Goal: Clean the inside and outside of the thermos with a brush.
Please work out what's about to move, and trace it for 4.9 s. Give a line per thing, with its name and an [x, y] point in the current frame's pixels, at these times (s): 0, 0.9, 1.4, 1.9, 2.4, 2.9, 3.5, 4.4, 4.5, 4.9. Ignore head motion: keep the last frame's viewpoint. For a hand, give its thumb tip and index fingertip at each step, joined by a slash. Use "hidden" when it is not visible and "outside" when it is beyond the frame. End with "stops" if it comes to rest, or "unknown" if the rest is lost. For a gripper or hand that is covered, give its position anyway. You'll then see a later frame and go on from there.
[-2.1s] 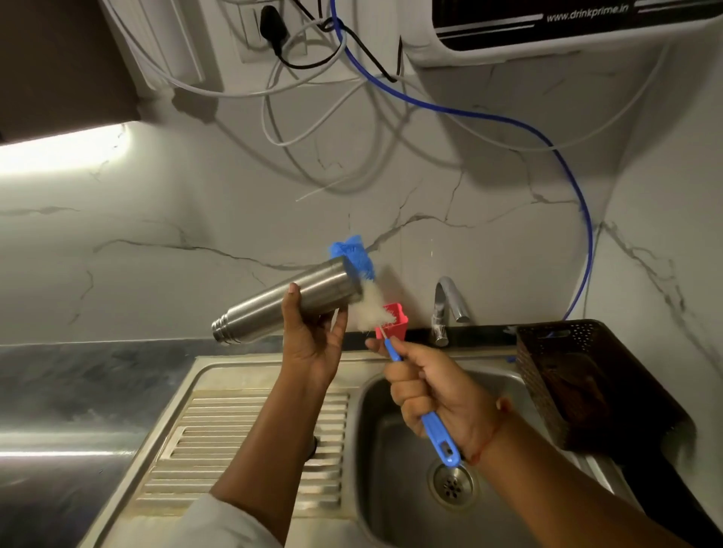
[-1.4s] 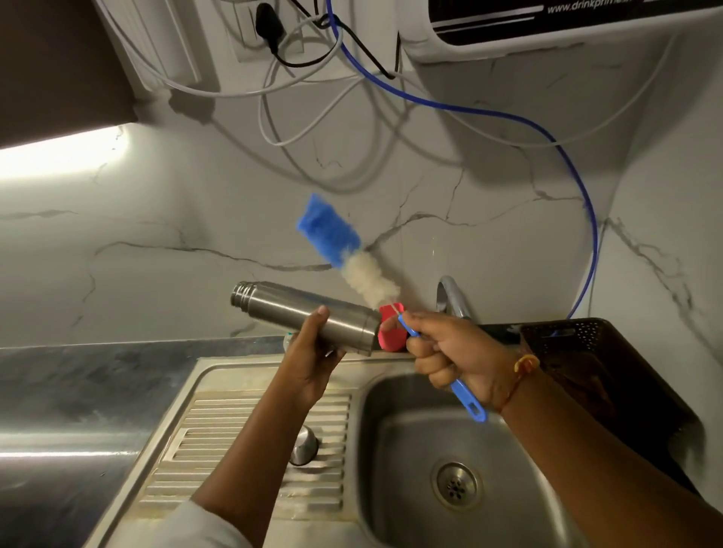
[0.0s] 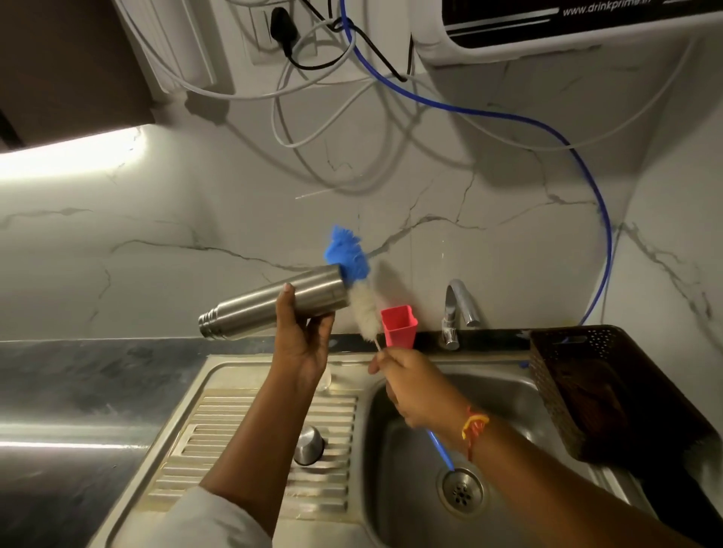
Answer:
stainless steel thermos: [275, 305] [266, 307] [252, 309] [257, 308] [242, 304] [247, 308] [249, 310] [268, 307] [253, 306] [258, 298]
blue and white bottle brush: [377, 342] [380, 331] [365, 344] [360, 337] [391, 338] [377, 347] [376, 352] [392, 350] [388, 373] [403, 380]
left hand: [295, 290]/[307, 294] [277, 285]/[290, 296] [269, 283]/[283, 296] [269, 282]/[286, 294] [248, 284]/[264, 293] [268, 287]/[278, 298] [275, 289]/[283, 299] [295, 298]/[294, 302] [282, 295]/[283, 298] [291, 295]/[287, 294]
right hand: [381, 350]/[370, 371] [389, 342]/[378, 359] [377, 354]/[367, 366] [376, 351]/[364, 364] [403, 354]/[392, 360] [390, 371]/[380, 349] [389, 374]/[380, 363] [398, 369]/[386, 361] [398, 385]/[382, 382] [415, 394]/[396, 391]

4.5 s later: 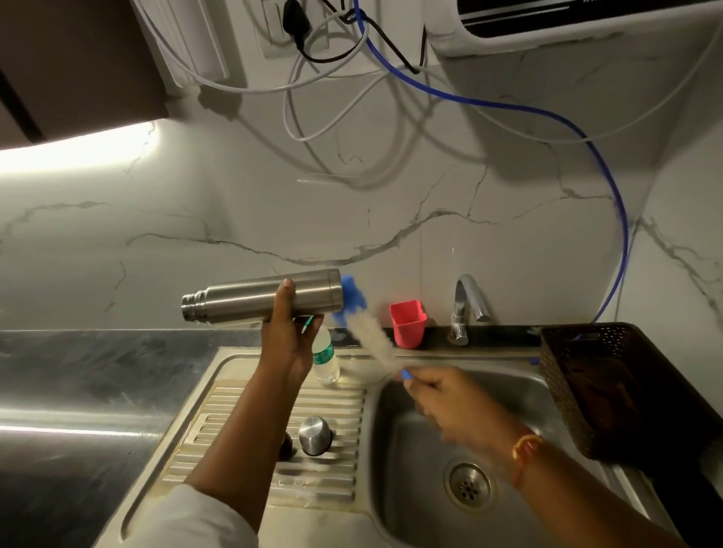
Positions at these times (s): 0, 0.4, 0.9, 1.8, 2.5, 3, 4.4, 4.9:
stainless steel thermos: [263, 298] [269, 291] [331, 310] [354, 329] [342, 334] [361, 350] [300, 341] [276, 349]
blue and white bottle brush: [396, 366] [411, 373] [406, 365] [422, 351] [440, 366] [441, 346] [434, 363] [439, 371]
left hand: [293, 288]/[293, 291] [301, 287]/[296, 287] [356, 318]/[331, 301] [370, 347]/[340, 316] [347, 360]/[328, 321] [358, 371]/[348, 325] [302, 369]/[292, 320] [288, 378]/[262, 336]
right hand: [406, 378]/[391, 375] [423, 387]/[404, 384] [411, 371]/[402, 384] [428, 364]/[413, 366] [451, 381]/[441, 371] [449, 360]/[441, 353] [446, 373]/[433, 374] [453, 383]/[441, 383]

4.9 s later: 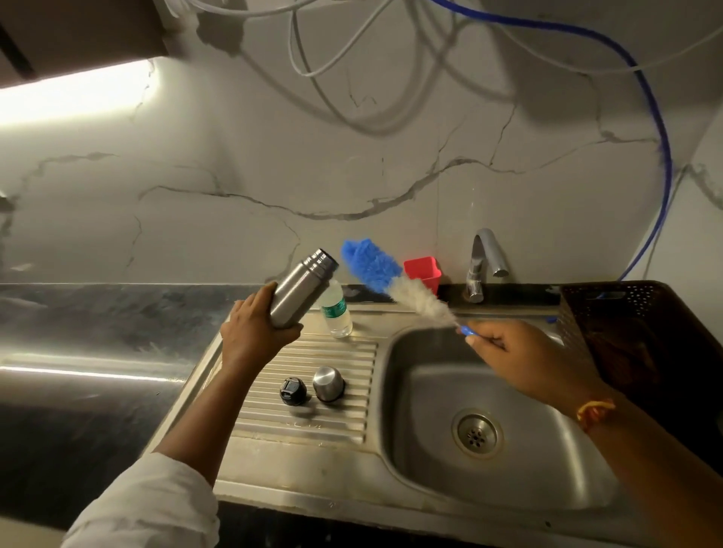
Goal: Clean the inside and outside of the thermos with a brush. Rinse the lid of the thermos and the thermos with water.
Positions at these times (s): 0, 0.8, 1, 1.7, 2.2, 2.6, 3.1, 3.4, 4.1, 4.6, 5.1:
stainless steel thermos: [289, 301] [257, 334] [264, 339] stops
blue and white bottle brush: [452, 323] [413, 360] [412, 367] [405, 368] [453, 293] [465, 228] [438, 225] [430, 228] [436, 224] [428, 225] [431, 221]
left hand: [301, 329]/[275, 288] [281, 349]/[252, 326] [285, 356]/[260, 334] [275, 361]/[242, 352] [372, 339]/[356, 313] [403, 302]/[386, 276] [403, 300]/[388, 276] [402, 304]/[385, 280] [399, 306]/[382, 280] [391, 309]/[376, 285] [321, 365]/[322, 357]
right hand: [466, 335]/[454, 335] [412, 394]/[409, 383] [412, 398]/[411, 390] [406, 396]/[400, 382] [467, 297]/[470, 288] [480, 221]/[484, 221] [435, 204]/[440, 209] [432, 214]/[435, 214] [442, 211]/[434, 207] [401, 238]/[408, 227] [333, 378]/[331, 357]

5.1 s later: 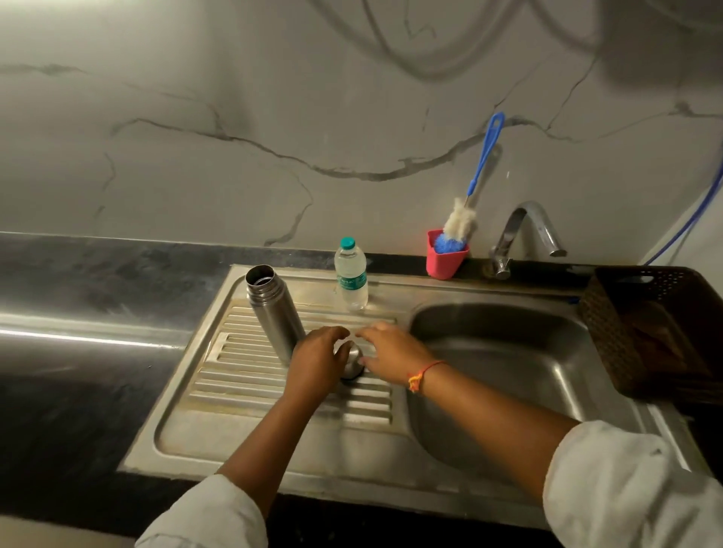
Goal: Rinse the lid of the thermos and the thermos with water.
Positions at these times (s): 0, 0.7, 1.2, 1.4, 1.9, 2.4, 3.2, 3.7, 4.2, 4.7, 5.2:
steel thermos cup lid: [352, 360] [336, 362] [359, 353] [389, 345] [485, 336] [549, 298] [535, 295] [545, 290] [531, 299] [539, 306] [501, 318]
chrome tap lever: [499, 267] [499, 267] [499, 267] [499, 267] [499, 267] [506, 268] [482, 275] [481, 275] [486, 269] [508, 272] [501, 267]
left hand: [348, 342]/[346, 333] [333, 369]/[335, 356] [349, 356]/[344, 339] [375, 345]/[374, 333] [466, 331]/[472, 324] [517, 269]/[520, 255] [485, 278]/[483, 269] [491, 281]/[477, 272] [493, 278]/[484, 265] [526, 278]/[520, 271] [453, 319]/[455, 317]
right hand: [363, 358]/[356, 334] [344, 372]/[340, 347] [349, 373]/[362, 344] [372, 360]/[391, 338] [461, 343]/[473, 327] [538, 292]/[539, 294] [526, 281]/[521, 288] [515, 303]/[541, 284] [513, 319]/[528, 290] [519, 317]/[535, 299] [493, 340]/[501, 318]

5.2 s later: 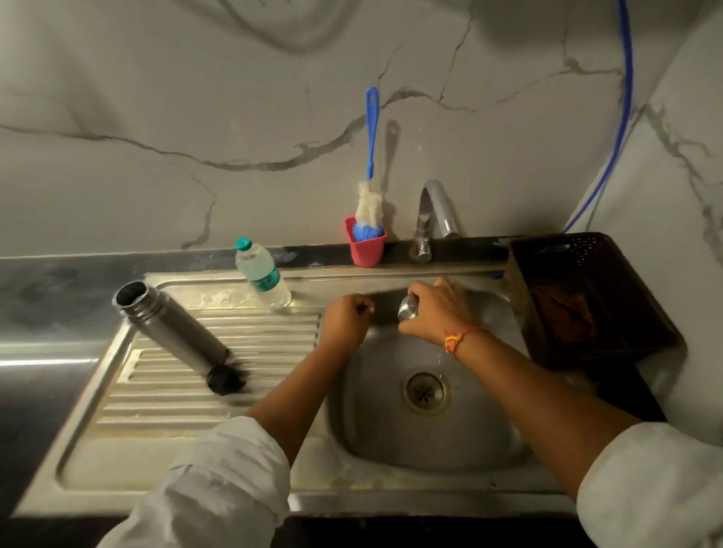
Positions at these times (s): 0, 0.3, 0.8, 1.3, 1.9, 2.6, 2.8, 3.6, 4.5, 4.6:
steel thermos cup lid: [409, 307] [330, 347] [261, 372] stops
black thermos stopper: [225, 379] [225, 379] [228, 373] [233, 338] [439, 298] [444, 283] [440, 287] [440, 287] [443, 291] [446, 290]
left hand: [368, 310]/[371, 308] [278, 346]/[277, 337] [233, 388]/[222, 362] [254, 350]/[236, 329] [425, 267]/[421, 253] [405, 261]/[411, 259] [412, 259]/[409, 253] [425, 281]/[439, 279] [430, 287]/[436, 283] [433, 287]/[436, 281]
right hand: [403, 330]/[413, 306] [313, 368]/[332, 337] [252, 395]/[268, 363] [266, 376]/[284, 325] [429, 296]/[438, 290] [451, 268]/[441, 278] [446, 271]/[433, 285] [447, 271]/[435, 282] [443, 272]/[441, 282] [450, 270]/[442, 286]

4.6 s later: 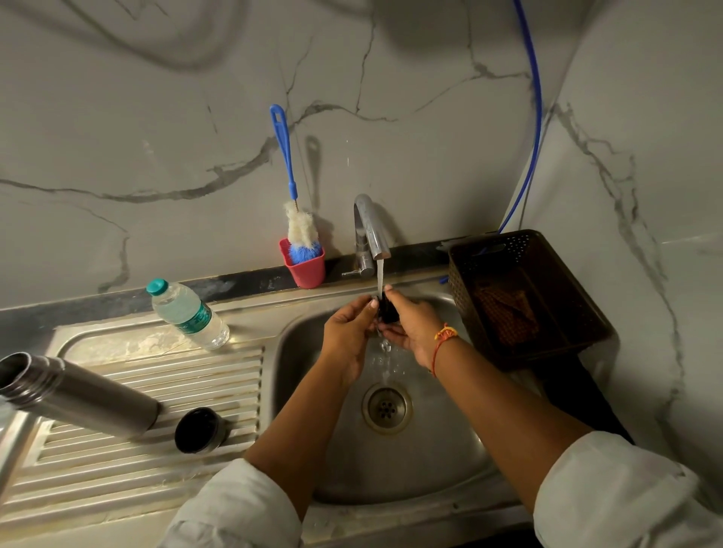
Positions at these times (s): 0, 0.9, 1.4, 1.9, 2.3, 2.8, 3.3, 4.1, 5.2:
stainless steel thermos: [77, 397] [77, 397] [77, 397] [77, 397] [77, 397] [77, 397] [77, 397] [87, 393] [286, 323]
black thermos stopper: [386, 308] [389, 301] [387, 300] [390, 304] [386, 320] [339, 354] [278, 369] [101, 470] [110, 487]
chrome tap lever: [351, 272] [351, 272] [351, 272] [363, 263] stops
left hand: [373, 308]/[376, 300] [349, 283]/[353, 283] [346, 282]/[346, 278] [370, 270]/[371, 256] [339, 322]/[341, 308] [296, 369]/[292, 336] [242, 376]/[242, 348] [67, 400]/outside [287, 315]/[260, 285]
right hand: [387, 288]/[382, 305] [375, 312]/[382, 281] [392, 286]/[383, 297] [386, 292]/[391, 298] [372, 328]/[381, 298] [332, 358]/[344, 336] [268, 370]/[284, 354] [121, 478]/[136, 439] [264, 351]/[275, 300]

